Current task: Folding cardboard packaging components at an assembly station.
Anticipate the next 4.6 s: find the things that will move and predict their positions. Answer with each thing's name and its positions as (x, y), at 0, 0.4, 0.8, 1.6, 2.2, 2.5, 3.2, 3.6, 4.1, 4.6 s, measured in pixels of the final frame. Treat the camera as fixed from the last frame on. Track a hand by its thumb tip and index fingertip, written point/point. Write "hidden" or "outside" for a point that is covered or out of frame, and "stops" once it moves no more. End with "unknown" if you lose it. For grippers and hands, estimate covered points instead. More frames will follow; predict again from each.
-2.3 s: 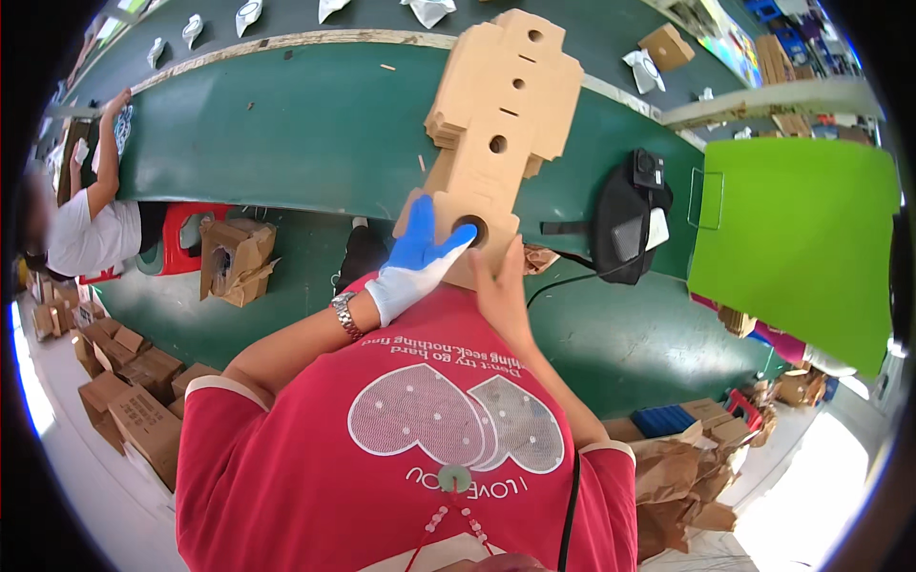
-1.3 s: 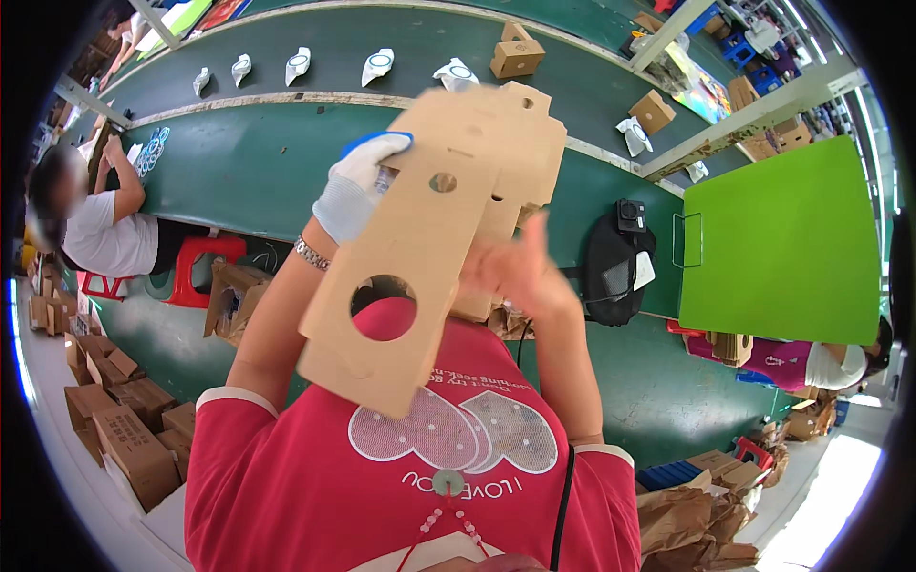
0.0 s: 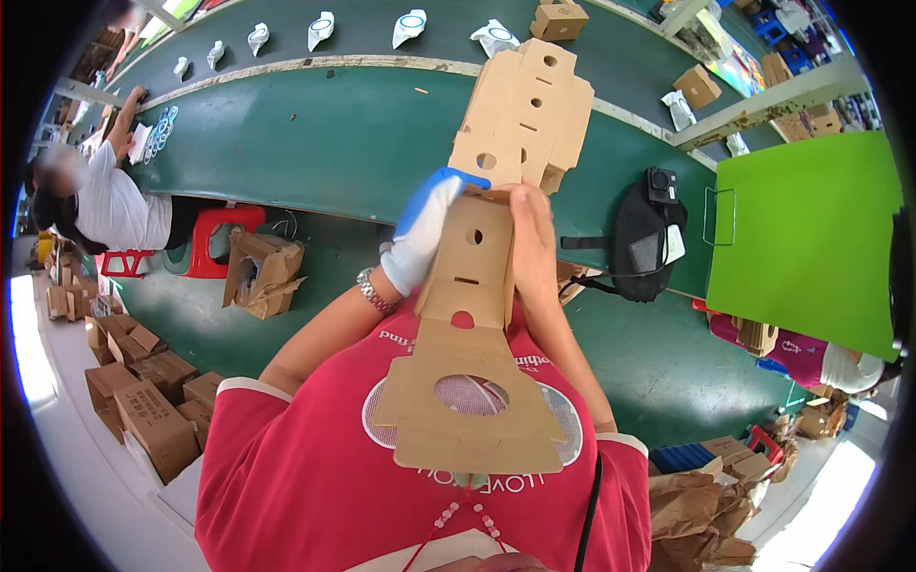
brown die-cut cardboard box blank: (467, 315) (476, 307) (484, 314) (479, 97) (513, 202) (509, 205) (490, 308) (494, 169) (523, 145) (503, 161)
left hand: (465, 189)/(485, 182) (456, 185)/(451, 145) (481, 223)/(482, 201) (483, 201)/(476, 122) (472, 218)/(479, 183) (474, 237)/(472, 205) (495, 233)/(493, 223) (432, 175)/(424, 134) (548, 192)/(523, 115) (533, 201)/(494, 134)
right hand: (525, 192)/(506, 193) (524, 182)/(509, 180) (510, 229)/(504, 211) (536, 160)/(529, 171) (529, 226)/(515, 216) (517, 227)/(526, 216) (515, 233)/(504, 225) (533, 160)/(542, 164) (531, 168)/(540, 164) (523, 174)/(538, 167)

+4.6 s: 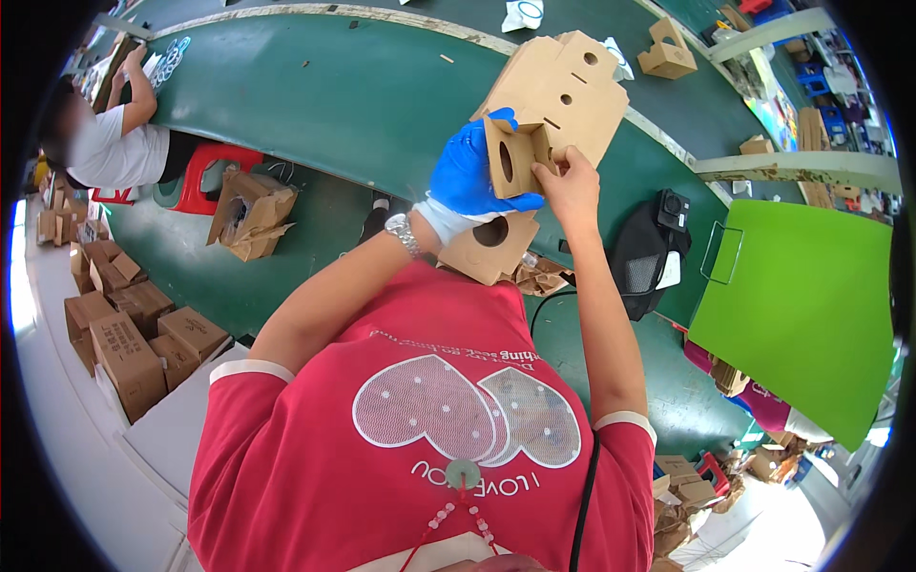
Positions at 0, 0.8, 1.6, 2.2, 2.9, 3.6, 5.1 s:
brown die-cut cardboard box blank: (520, 157) (547, 169) (518, 83) outside stops
brown die-cut cardboard box blank: (561, 122) (561, 122) (561, 122) (549, 159) (557, 150) (471, 154) (474, 220)
left hand: (541, 204)/(516, 124) (507, 177)/(508, 153) (479, 133)/(487, 120) (509, 46)/(503, 48) (511, 217)/(502, 211) (458, 79)/(483, 78) (486, 159)/(502, 148)
right hand: (537, 168)/(553, 165) (565, 165)/(547, 161) (540, 146)/(566, 138) (516, 241)/(559, 240) (527, 222)/(528, 223) (646, 173)/(549, 126) (568, 190)/(527, 177)

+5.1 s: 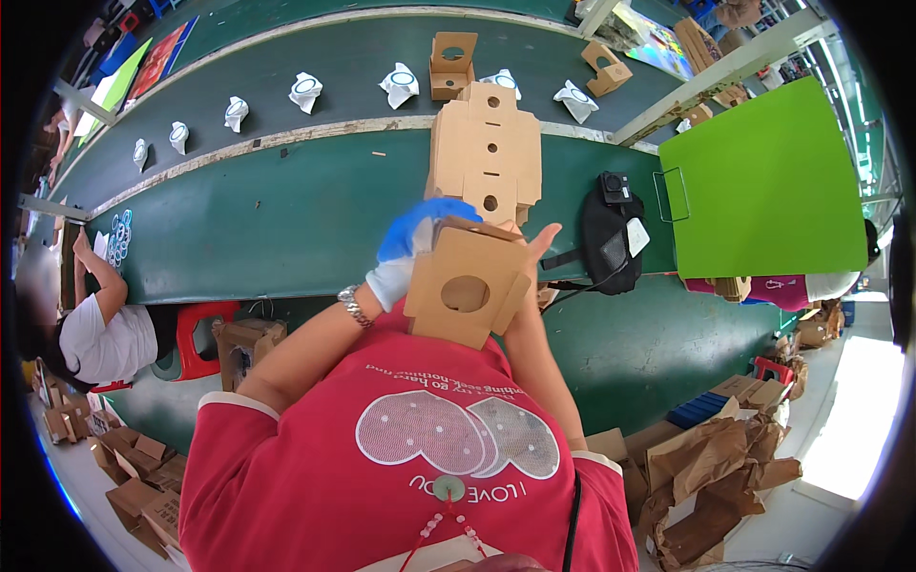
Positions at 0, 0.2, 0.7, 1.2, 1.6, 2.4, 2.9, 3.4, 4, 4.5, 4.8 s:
brown die-cut cardboard box blank: (465, 282) (467, 287) (474, 277) (486, 279) (593, 149) (469, 233) (459, 227) (443, 312) (475, 214) (500, 210) (455, 225)
left hand: (457, 232)/(463, 217) (457, 236)/(469, 228) (461, 238)/(462, 226) (489, 233)/(484, 223) (479, 214)/(469, 131) (436, 258)/(449, 233) (426, 254)/(425, 229) (441, 267)/(441, 235) (406, 233)/(403, 201) (504, 252)/(500, 164) (469, 265)/(449, 174)
right hand: (525, 223)/(489, 228) (490, 240)/(484, 240) (494, 240)/(504, 226) (486, 238)/(500, 219) (533, 195)/(515, 200) (486, 267)/(468, 265) (478, 255)/(477, 248) (455, 282)/(473, 260) (489, 222)/(504, 219) (499, 222)/(511, 218) (479, 227)/(491, 220)

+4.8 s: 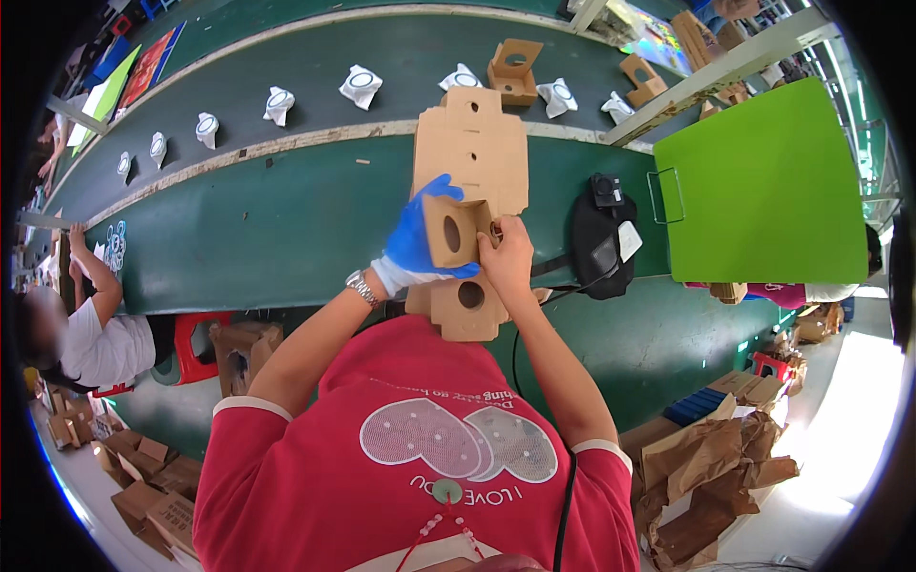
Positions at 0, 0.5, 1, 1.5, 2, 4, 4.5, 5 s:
brown die-cut cardboard box blank: (461, 233) (465, 231) (450, 264) (463, 255) (416, 72) (506, 64) stops
brown die-cut cardboard box blank: (472, 172) (472, 172) (472, 172) (472, 172) (472, 172) (459, 340) (458, 361) (465, 360)
left hand: (476, 274)/(455, 185) (479, 265)/(455, 200) (435, 250)/(440, 225) (444, 242)/(438, 223) (393, 89)/(395, 90) (398, 258)/(410, 226) (437, 251)/(451, 244) (439, 231)/(447, 214)
right hand: (484, 234)/(496, 227) (479, 226)/(488, 217) (478, 245)/(466, 228) (475, 237)/(484, 227) (499, 235)/(526, 220) (468, 259)/(481, 197) (527, 275)/(523, 242) (510, 250)/(518, 217)

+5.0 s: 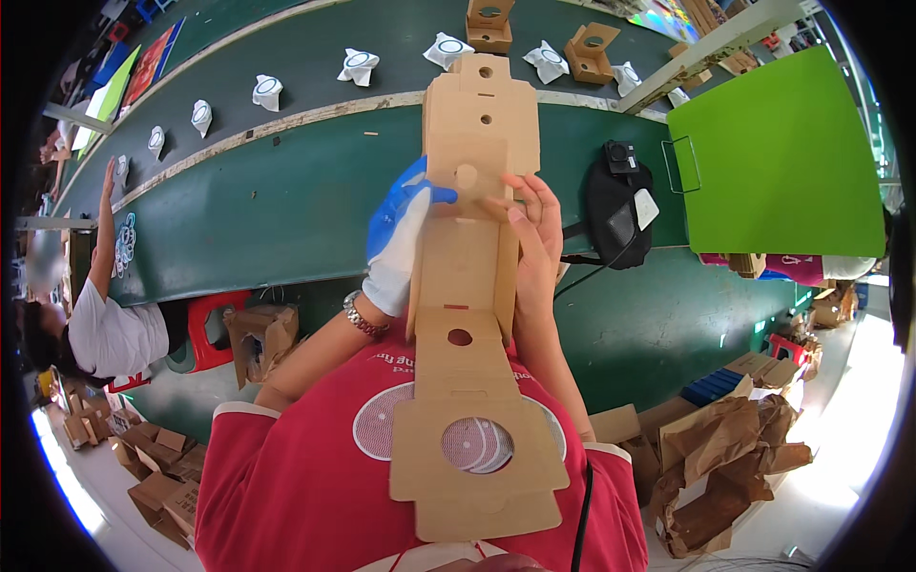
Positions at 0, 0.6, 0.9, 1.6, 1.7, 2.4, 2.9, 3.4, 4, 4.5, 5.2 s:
brown die-cut cardboard box blank: (462, 329) (463, 349) (461, 350) (339, 174) (338, 199) (439, 207) (424, 181) (437, 288) (469, 193) (487, 189) (452, 248)
left hand: (436, 195)/(446, 178) (435, 213)/(452, 220) (441, 255)/(438, 231) (552, 203)/(544, 161) (569, 176)/(557, 136) (411, 220)/(421, 197) (406, 206)/(381, 178) (418, 233)/(425, 230) (448, 248)/(431, 182) (506, 226)/(487, 162) (446, 238)/(443, 195)
right hand: (511, 213)/(520, 180) (494, 231)/(463, 211) (463, 257)/(452, 221) (458, 202)/(462, 214) (455, 204)/(454, 205) (485, 233)/(457, 228) (475, 202)/(477, 194) (473, 217)/(477, 233) (500, 194)/(511, 187) (506, 199)/(521, 195) (465, 219)/(471, 209)

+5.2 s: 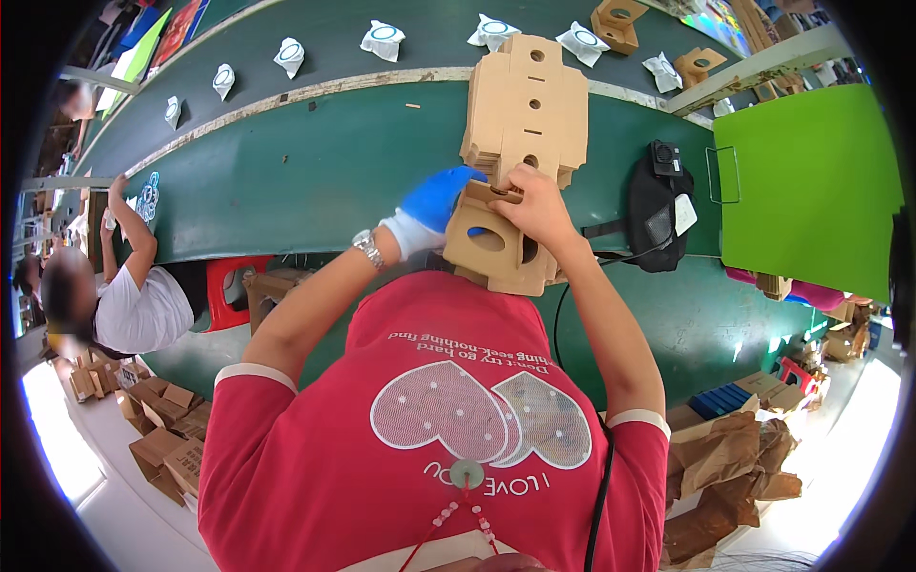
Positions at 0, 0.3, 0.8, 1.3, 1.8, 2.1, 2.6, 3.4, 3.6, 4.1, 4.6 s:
brown die-cut cardboard box blank: (487, 233) (488, 228) (493, 223) (449, 56) (474, 23) stops
brown die-cut cardboard box blank: (531, 140) (531, 140) (531, 140) (531, 140) (540, 150) (514, 126) (491, 150) (463, 184) (449, 185) (400, 226) (366, 257)
left hand: (479, 220)/(480, 176) (484, 217)/(481, 194) (496, 214)/(489, 188) (415, 96)/(418, 93) (431, 103)/(430, 101) (493, 227)/(480, 203) (536, 222)/(518, 204) (487, 189)/(504, 189) (458, 214)/(487, 198) (358, 149)/(350, 119) (354, 185)/(338, 146)
right hand: (501, 203)/(507, 193) (528, 226)/(523, 197) (529, 206)/(532, 195) (555, 187)/(578, 175) (537, 251)/(570, 234) (527, 238)/(555, 221) (551, 239)/(566, 225) (600, 88)/(528, 78) (516, 96)/(505, 85) (418, 194)/(416, 144) (406, 210)/(409, 150)

